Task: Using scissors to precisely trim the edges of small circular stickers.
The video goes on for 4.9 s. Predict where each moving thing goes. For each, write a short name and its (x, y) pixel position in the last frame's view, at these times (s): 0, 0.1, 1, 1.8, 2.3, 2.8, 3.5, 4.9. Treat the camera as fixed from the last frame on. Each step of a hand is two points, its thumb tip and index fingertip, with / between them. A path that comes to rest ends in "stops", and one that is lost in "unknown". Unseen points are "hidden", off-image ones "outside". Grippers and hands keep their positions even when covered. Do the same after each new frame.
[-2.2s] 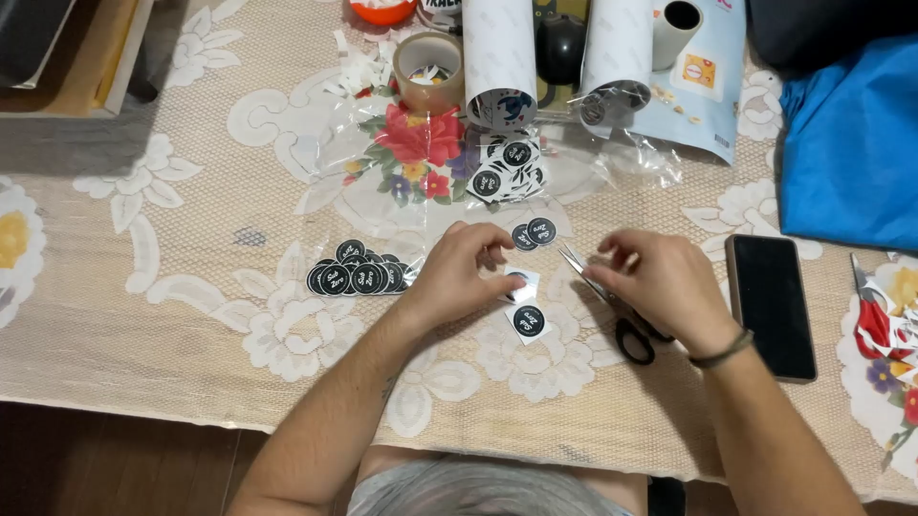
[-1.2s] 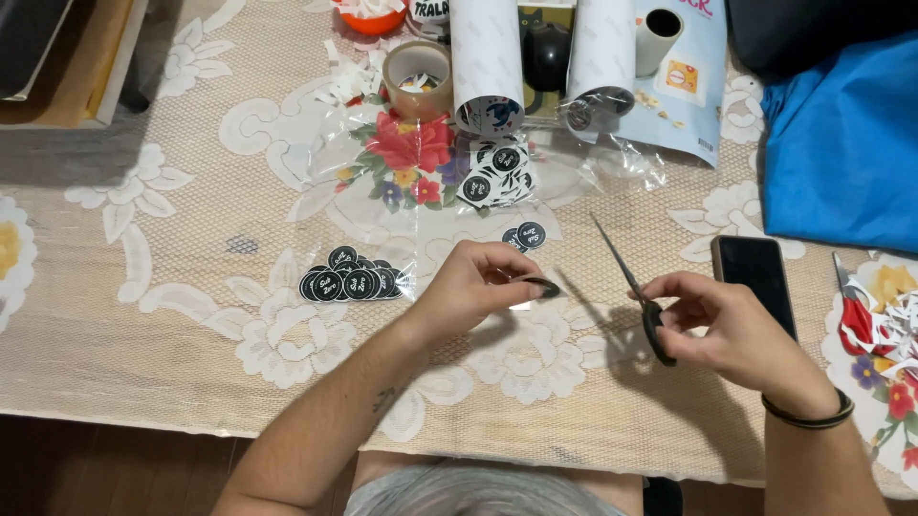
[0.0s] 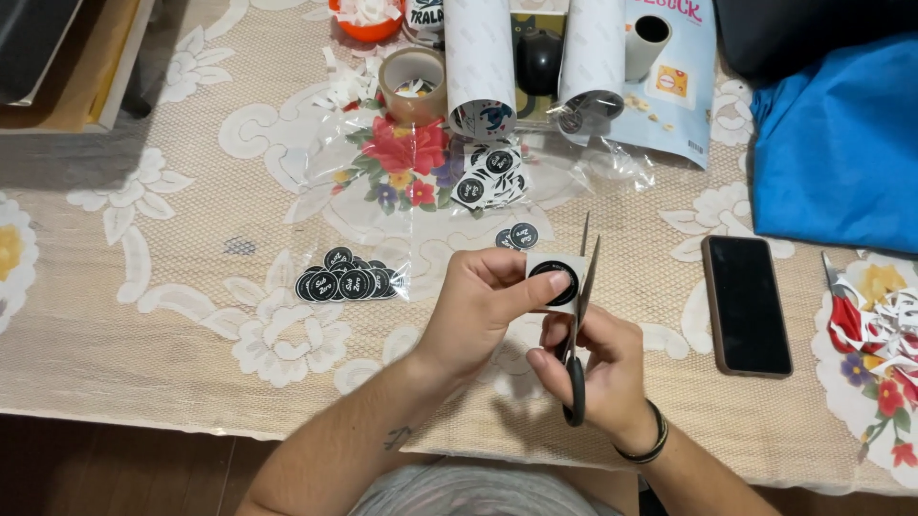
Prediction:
black-handled scissors: (577, 321) (575, 323) (578, 330) (577, 334) (579, 334) (580, 339) (579, 347) (586, 349)
round black sticker: (554, 282) (551, 289) (552, 297) (554, 300) (553, 300) (557, 313) (553, 315) (564, 324)
left hand: (569, 279)/(545, 313) (569, 284)/(550, 317) (569, 292)/(541, 324) (568, 294)/(543, 326) (569, 296)/(556, 313) (579, 313)/(566, 333) (565, 319)/(557, 318) (580, 321)/(579, 339)
right hand: (530, 349)/(552, 349) (530, 349)/(552, 355) (532, 355)/(555, 366) (536, 361)/(559, 369) (537, 361)/(559, 370) (542, 367)/(563, 374) (549, 377)/(572, 389) (551, 374)/(568, 381)

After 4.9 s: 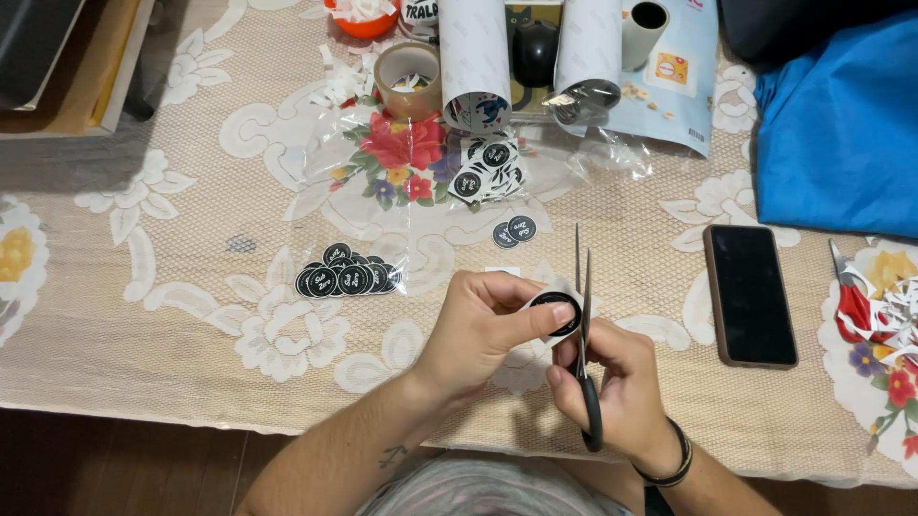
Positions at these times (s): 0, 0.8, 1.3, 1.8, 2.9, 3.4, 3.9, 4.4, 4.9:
left hand: (573, 311)/(572, 330) (570, 313)/(568, 306) (569, 314)/(568, 307) (573, 315)/(574, 308) (574, 298)/(567, 312) (572, 306)/(563, 312) (574, 314)/(573, 306) (566, 304)/(573, 295) (564, 308)/(564, 312)
right hand: (547, 366)/(565, 373) (553, 370)/(568, 378) (558, 374)/(576, 385) (564, 373)/(583, 387) (549, 358)/(568, 370) (553, 367)/(572, 378) (558, 375)/(575, 389) (551, 369)/(570, 381) (550, 369)/(568, 378)

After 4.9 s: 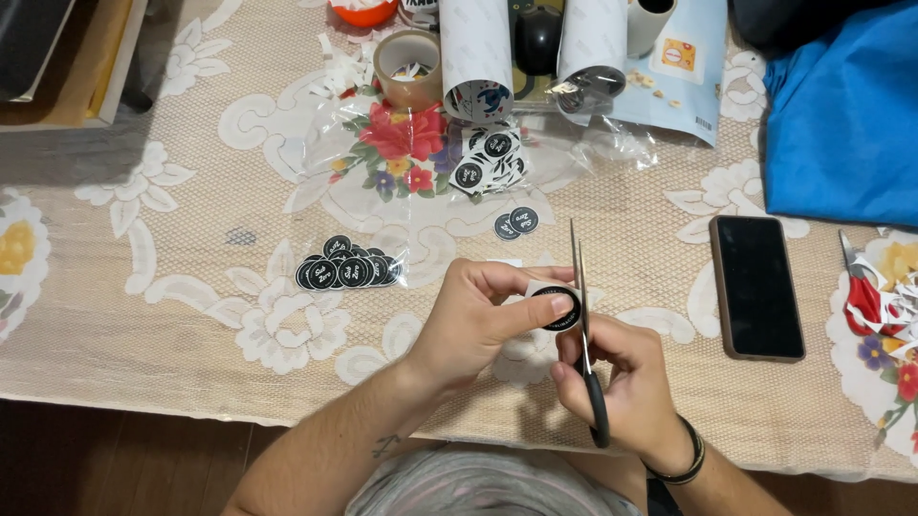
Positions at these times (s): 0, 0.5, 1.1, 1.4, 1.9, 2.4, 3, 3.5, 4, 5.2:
black-handled scissors: (584, 334) (592, 333) (592, 338) (593, 343) (590, 320) (587, 326) (591, 329) (597, 333) (604, 331) (601, 338)
round black sticker: (555, 308) (563, 303) (561, 303) (558, 306) (561, 283) (558, 296) (562, 300) (564, 301) (572, 296) (571, 304)
left hand: (567, 301)/(566, 304) (577, 301)/(574, 296) (575, 304)/(569, 306) (575, 305)/(571, 303) (575, 284)/(557, 301) (571, 297)/(572, 290) (578, 302)/(575, 291) (579, 306)/(578, 295) (588, 305)/(590, 295) (580, 301)/(568, 306)
right hand: (552, 363)/(570, 372) (563, 364)/(579, 372) (567, 369)/(586, 381) (568, 373)/(588, 387) (560, 354)/(579, 365) (552, 354)/(571, 366) (560, 360)/(578, 368) (567, 364)/(584, 375) (576, 361)/(593, 375) (572, 367)/(593, 381)

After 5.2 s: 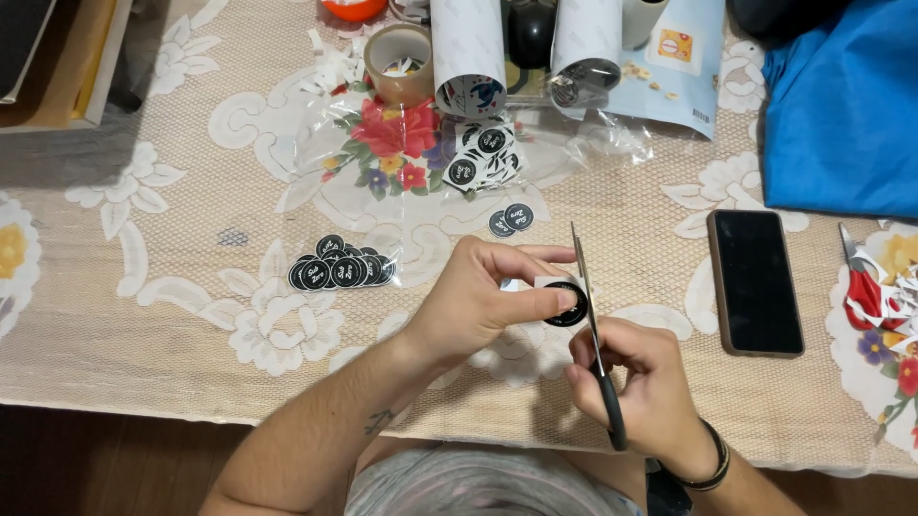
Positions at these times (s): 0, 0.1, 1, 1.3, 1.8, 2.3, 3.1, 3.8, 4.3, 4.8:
left hand: (573, 299)/(561, 305) (573, 300)/(564, 306) (574, 306)/(561, 305) (577, 291)/(579, 278) (579, 296)/(578, 294) (580, 300)/(576, 302) (582, 309)/(582, 300) (577, 289)/(580, 279) (582, 292)/(585, 290) (587, 296)/(582, 295)

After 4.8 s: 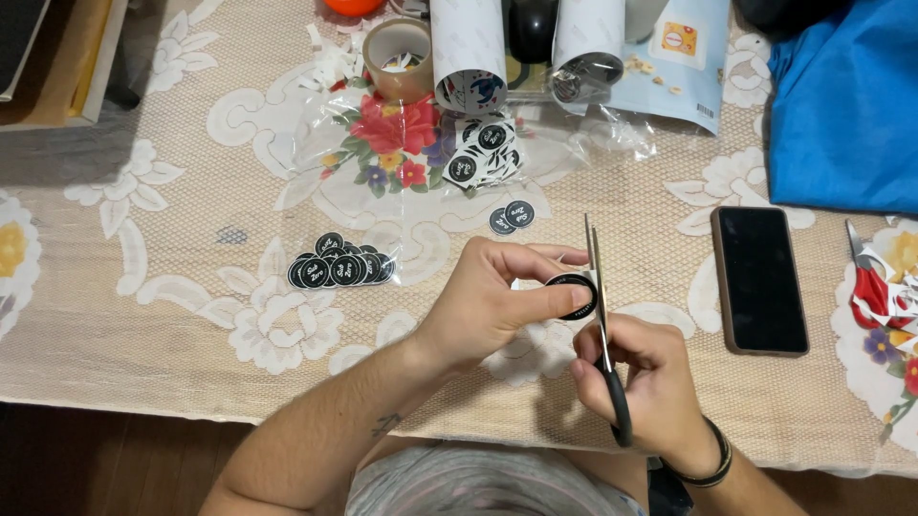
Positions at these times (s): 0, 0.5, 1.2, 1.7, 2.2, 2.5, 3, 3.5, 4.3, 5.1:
round black sticker: (571, 295) (568, 299) (559, 281) (560, 284) (565, 285) (564, 285) (564, 290) (563, 291) (567, 299) (569, 296)
left hand: (588, 294)/(583, 293) (583, 300)/(580, 297) (570, 280)/(573, 272) (575, 283)/(569, 286) (577, 283)/(574, 286) (577, 283)/(571, 286) (579, 290)/(573, 290) (580, 296)/(576, 288) (585, 296)/(581, 308) (593, 295)/(587, 323)
right hand: (572, 360)/(590, 371) (572, 365)/(592, 381) (555, 351)/(577, 361) (559, 349)/(578, 361) (560, 350)/(581, 360) stops

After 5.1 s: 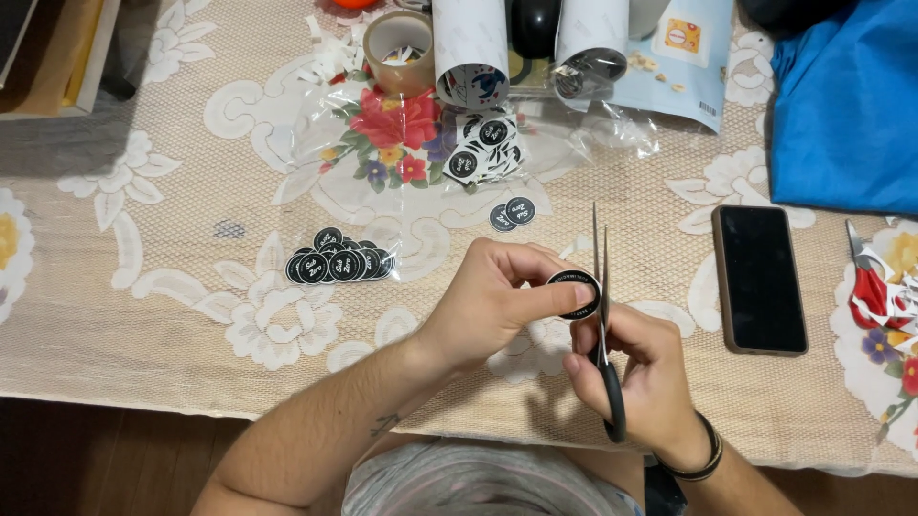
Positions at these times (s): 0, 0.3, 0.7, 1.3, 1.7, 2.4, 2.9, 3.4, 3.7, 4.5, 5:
black-handled scissors: (602, 322) (604, 322) (604, 327) (603, 334) (604, 336) (649, 271) (721, 238) outside (874, 247) (678, 279) (594, 280)
round black sticker: (574, 294) (576, 293) (574, 298) (573, 301) (569, 302) (562, 277) (500, 257) (426, 220) (502, 222) (505, 214) (505, 214)
round black sticker on white square: hidden hidden hidden hidden hidden hidden hidden (450, 265) (450, 265) (500, 271) (528, 276)
white paper offcut: hidden hidden hidden hidden hidden (595, 270) (626, 224) hidden hidden hidden hidden
left hand: (598, 293)/(591, 321) (601, 293)/(592, 322) (591, 296)/(588, 296) (591, 303)/(588, 297) (586, 307)/(584, 306) (583, 285)/(587, 278) (509, 256)/(518, 240) (437, 219)/(404, 209) (510, 224)/(491, 218) (501, 288)/(492, 258) (526, 279)/(528, 275)
right hand: (567, 353)/(585, 357) (565, 352)/(587, 360) (570, 356)/(588, 365) (575, 362)/(595, 376) (575, 364)/(598, 381) (585, 292)/(612, 292) (656, 253)/(680, 253) (882, 244)/(902, 235) (818, 240)/(844, 237) (637, 299)/(647, 267) (542, 298)/(570, 298)

